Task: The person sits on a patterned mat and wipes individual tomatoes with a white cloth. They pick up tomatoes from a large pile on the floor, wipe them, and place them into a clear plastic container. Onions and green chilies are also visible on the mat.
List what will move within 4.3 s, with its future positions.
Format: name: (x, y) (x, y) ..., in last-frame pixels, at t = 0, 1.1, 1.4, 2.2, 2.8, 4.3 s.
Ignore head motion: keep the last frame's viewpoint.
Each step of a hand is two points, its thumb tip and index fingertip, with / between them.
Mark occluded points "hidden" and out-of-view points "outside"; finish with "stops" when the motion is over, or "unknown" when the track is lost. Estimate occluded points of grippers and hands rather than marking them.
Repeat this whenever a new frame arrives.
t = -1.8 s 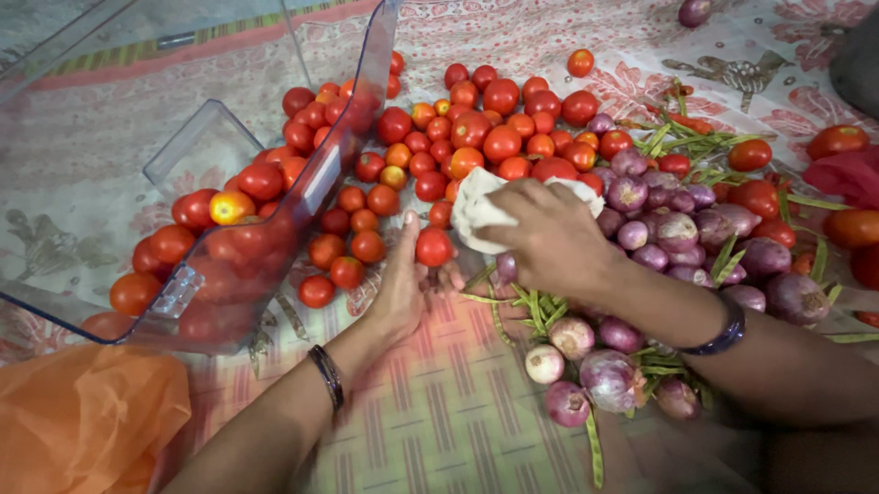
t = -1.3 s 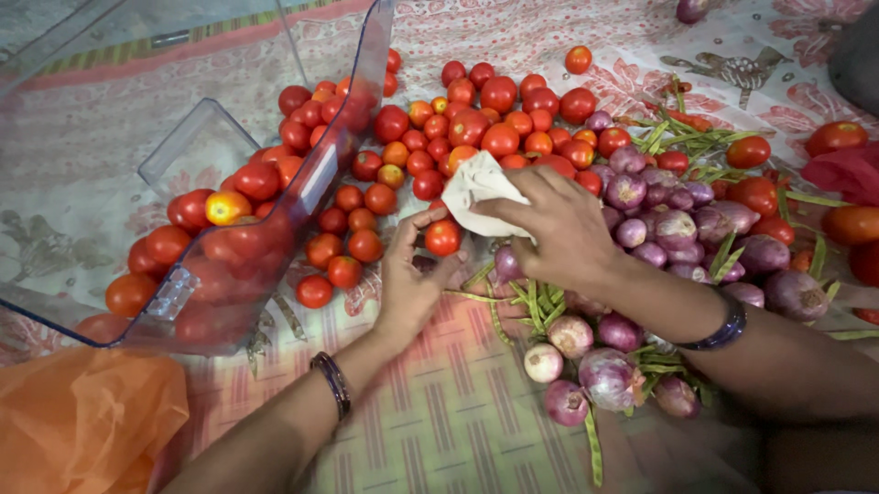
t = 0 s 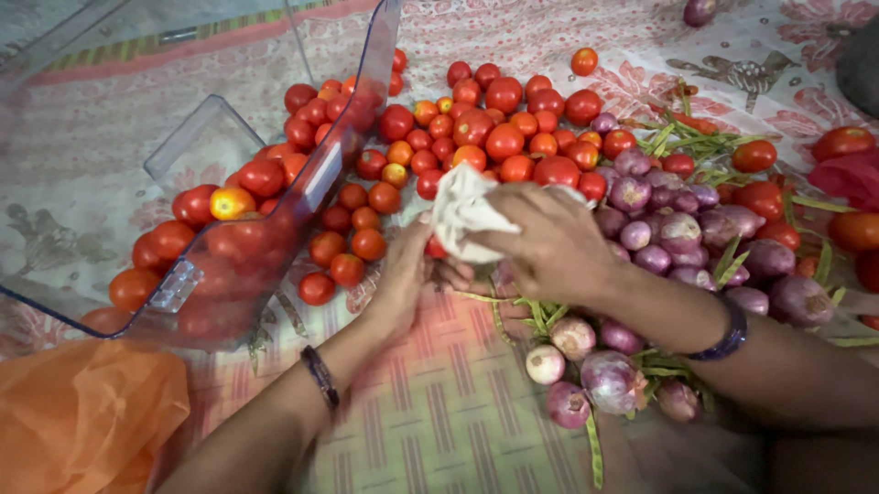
white cloth: (470, 213) (468, 202) (476, 188) (499, 165) (498, 168) (478, 208)
red tomato: (437, 246) (310, 131) (311, 140) stops
small orange-red tomato: (442, 210) (442, 210) (442, 210) (451, 230) (461, 243) (457, 241)
left hand: (424, 218)/(454, 232) (329, 172)/(327, 119) (399, 235)/(399, 197) (451, 253)/(440, 213) (467, 265)/(451, 230) (469, 261)/(459, 224)
right hand: (514, 255)/(471, 237) (524, 246)/(476, 225) (527, 237)/(481, 209) (526, 213)/(504, 180) (527, 216)/(502, 184) (520, 246)/(477, 218)

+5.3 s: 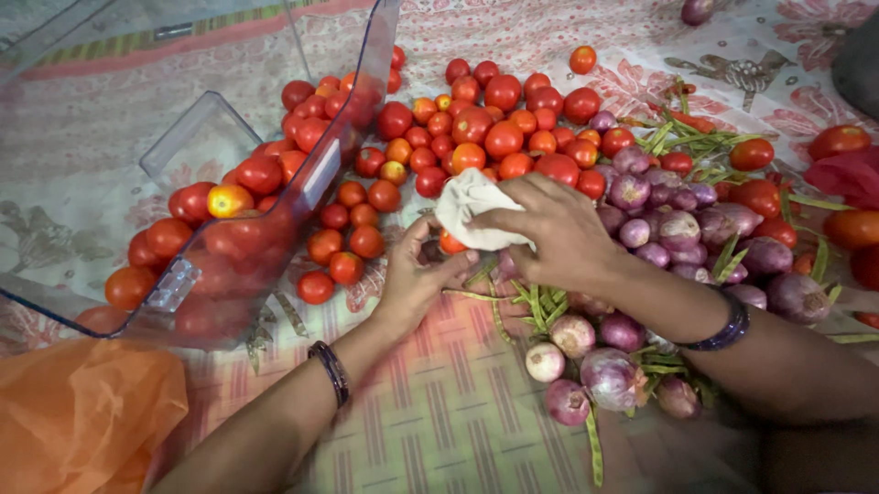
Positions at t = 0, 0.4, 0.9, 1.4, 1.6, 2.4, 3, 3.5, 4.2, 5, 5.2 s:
white cloth: (475, 210) (463, 227) (468, 221) (482, 216) (475, 224) (466, 224) (482, 194) (481, 198) (447, 240) (484, 186) (449, 234)
small orange-red tomato: (453, 240) (446, 243) (437, 246) (427, 215) (362, 131) hidden hidden hidden hidden hidden hidden
small orange-red tomato: (365, 242) (365, 242) (365, 242) (365, 242) hidden hidden (475, 256) (459, 246) (456, 243) (453, 240) hidden
left hand: (471, 259)/(461, 228) (468, 263)/(462, 227) (424, 225)/(454, 236) (445, 224)/(436, 193) (384, 166)/(405, 124) (390, 247)/(383, 219) (482, 275)/(477, 237) (475, 271)/(465, 230) (411, 227)/(448, 228) (441, 234)/(453, 234) (472, 264)/(469, 229)
right hand: (518, 253)/(476, 225) (513, 268)/(469, 243) (514, 269)/(470, 243) (524, 261)/(477, 237) (523, 267)/(475, 242) (522, 269)/(477, 247) (529, 246)/(489, 215) (528, 246)/(484, 216) (506, 300)/(469, 284) (531, 231)/(488, 200) (503, 275)/(466, 261)

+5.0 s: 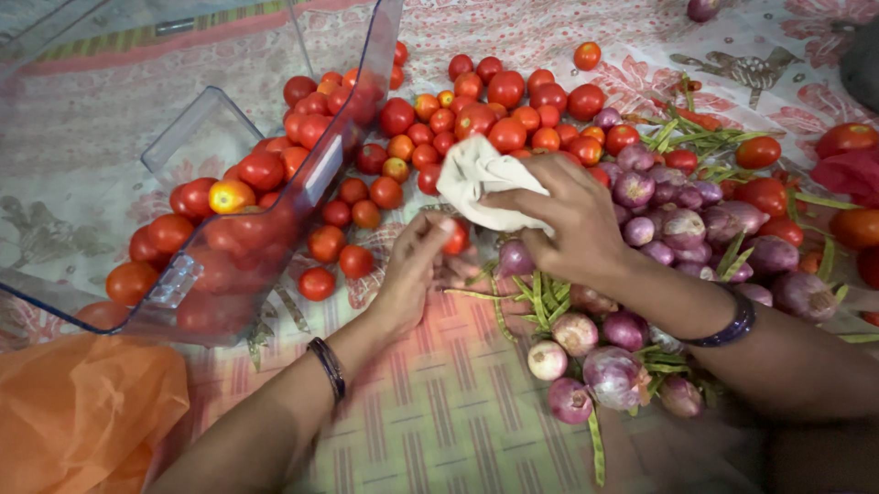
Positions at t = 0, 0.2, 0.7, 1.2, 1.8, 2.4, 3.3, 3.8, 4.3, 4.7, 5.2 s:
white cloth: (486, 182) (450, 231) (453, 237) (450, 237) (474, 215) (488, 198) (460, 229) (456, 223) (470, 206) (485, 189) (481, 192)
left hand: (442, 231)/(454, 232) (473, 261)/(470, 226) (477, 260)/(453, 209) (411, 221)/(445, 216) (431, 221)/(453, 219) (479, 266)/(453, 219) (426, 223)/(450, 213) (422, 220)/(451, 223) (441, 231)/(462, 238) (475, 259)/(472, 231) (442, 234)/(458, 233)
right hand: (533, 228)/(491, 197) (504, 273)/(468, 258) (501, 288)/(465, 272) (494, 287)/(474, 271) (525, 255)/(482, 239) (532, 236)/(486, 206) (524, 261)/(470, 245) (513, 265)/(479, 258) (526, 246)/(484, 230) (536, 233)/(491, 202) (529, 239)/(484, 208)

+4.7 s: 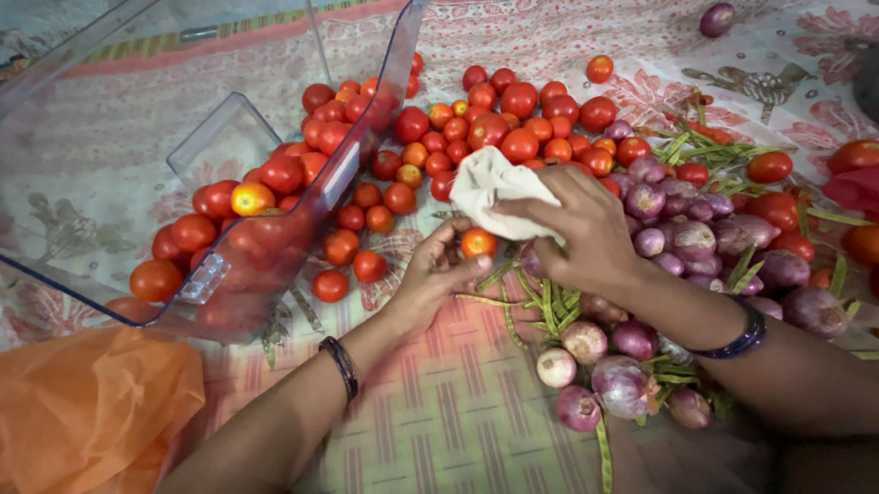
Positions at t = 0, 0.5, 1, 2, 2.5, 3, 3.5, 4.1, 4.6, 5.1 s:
white cloth: (496, 192) (492, 195) (486, 200) (476, 216) (459, 238) (463, 233) (477, 204) (501, 202) stops
small orange-red tomato: (478, 244) (464, 239) (450, 243) (453, 248) (450, 243) (447, 239) (444, 234) (449, 239) (454, 236) (466, 244)
left hand: (485, 262)/(482, 234) (453, 236)/(468, 235) (432, 220)/(469, 251) (477, 258)/(459, 221) (418, 220)/(457, 216) (434, 220)/(468, 238) (424, 214)/(456, 216) (421, 211)/(470, 250) (443, 222)/(463, 232) (486, 262)/(470, 221)
right hand: (546, 237)/(501, 205) (538, 242)/(495, 211) (539, 247)/(495, 222) (534, 255)/(488, 232) (517, 303)/(485, 283) (514, 297)/(485, 269) (530, 247)/(491, 233) (531, 252)/(499, 228) (544, 232)/(502, 204) (543, 241)/(496, 210)

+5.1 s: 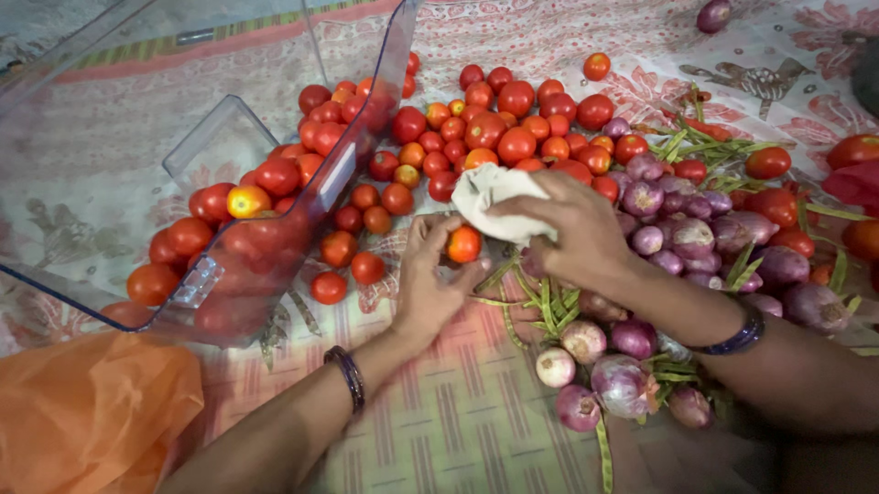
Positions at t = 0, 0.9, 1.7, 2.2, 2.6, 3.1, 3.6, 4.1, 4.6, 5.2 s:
white cloth: (494, 200) (488, 202) (522, 178) (517, 178) (516, 179) (513, 181) (482, 205) (514, 205) (521, 235) (511, 204)
small orange-red tomato: (463, 244) (472, 243) (317, 173) (212, 233) (153, 266) stops
small red tomato: (367, 268) (367, 268) (367, 268) (367, 268) (367, 268) (424, 263) (473, 259) (467, 238) (493, 265) (474, 240)
left hand: (483, 263)/(467, 221) (486, 262)/(467, 224) (324, 218)/(318, 136) (165, 229)/(181, 187) (159, 165)/(141, 132) (376, 278)/(376, 257) (485, 279)/(480, 238) (477, 262)/(468, 217) (495, 290)/(503, 246) (472, 260)/(474, 223)
right hand: (541, 240)/(494, 209) (538, 247)/(492, 220) (556, 220)/(523, 183) (550, 222)/(517, 186) (550, 221)/(516, 190) (549, 222)/(515, 191) (537, 248)/(494, 227) (534, 217)/(522, 153) (528, 206)/(515, 176) (513, 247)/(502, 154)

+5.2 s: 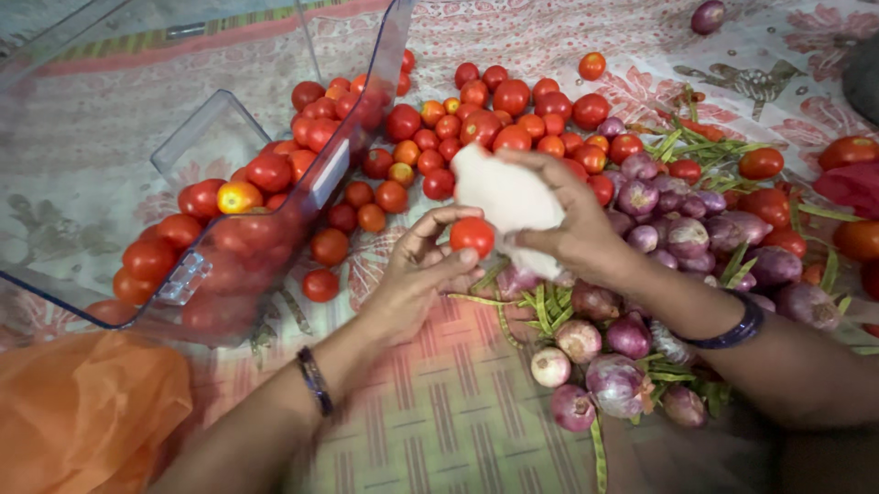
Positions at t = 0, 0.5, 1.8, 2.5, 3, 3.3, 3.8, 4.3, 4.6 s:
white cloth: (508, 202) (471, 214) (449, 236) (461, 235) (466, 232) (474, 204) (482, 207) (500, 201) (497, 204)
small red tomato: (471, 237) (465, 252) hidden hidden hidden (447, 247) (463, 253) (400, 133) (328, 119)
left hand: (470, 257)/(471, 220) (482, 273)/(470, 233) (424, 234)/(447, 213) (430, 230)/(461, 240) (425, 219)/(460, 240) (427, 223)/(467, 244) (476, 260)/(467, 240) (412, 183)/(429, 136) (320, 148)/(316, 131)
right hand: (510, 244)/(500, 152) (512, 261)/(460, 221) (510, 284)/(453, 285) (522, 273)/(473, 263) (528, 267)/(474, 256) (526, 243)/(480, 227) (532, 237)/(486, 223) (552, 241)/(494, 207) (548, 240)/(496, 207)

